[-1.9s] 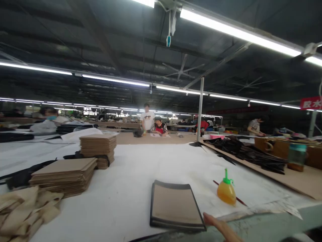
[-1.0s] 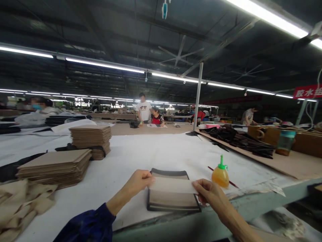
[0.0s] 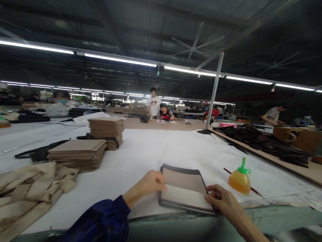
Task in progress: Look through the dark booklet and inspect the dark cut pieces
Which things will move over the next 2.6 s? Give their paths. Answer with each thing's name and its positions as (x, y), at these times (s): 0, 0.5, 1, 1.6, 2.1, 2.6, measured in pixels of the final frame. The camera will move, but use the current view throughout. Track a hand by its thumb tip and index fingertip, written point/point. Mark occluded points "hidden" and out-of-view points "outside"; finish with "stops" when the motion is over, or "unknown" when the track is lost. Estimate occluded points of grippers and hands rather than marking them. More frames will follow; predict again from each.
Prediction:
left hand: (167, 189)/(160, 189) (166, 190)/(160, 190) (166, 191)/(161, 191) (165, 192)/(161, 191) (165, 192)/(164, 187) (164, 199)/(187, 201)
right hand: (206, 193)/(206, 191) (207, 196)/(207, 191) (207, 197)/(207, 192) (207, 199)/(207, 193) (209, 201)/(204, 189) (200, 207)/(186, 199)

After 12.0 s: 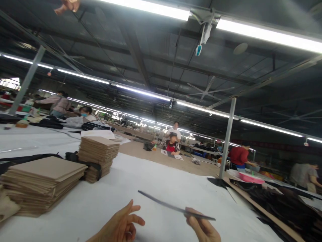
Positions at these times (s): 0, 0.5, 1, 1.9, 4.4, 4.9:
dark panel with tan cardboard backing: hidden (188, 204) (181, 233) outside outside outside
left hand: (131, 198)/(139, 207) (131, 198)/(138, 207) (132, 197)/(139, 206) (141, 241)/(144, 236) unknown

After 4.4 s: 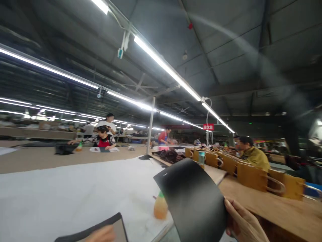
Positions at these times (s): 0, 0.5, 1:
black leather piece with small slot: (194, 202) (113, 219) (74, 213)

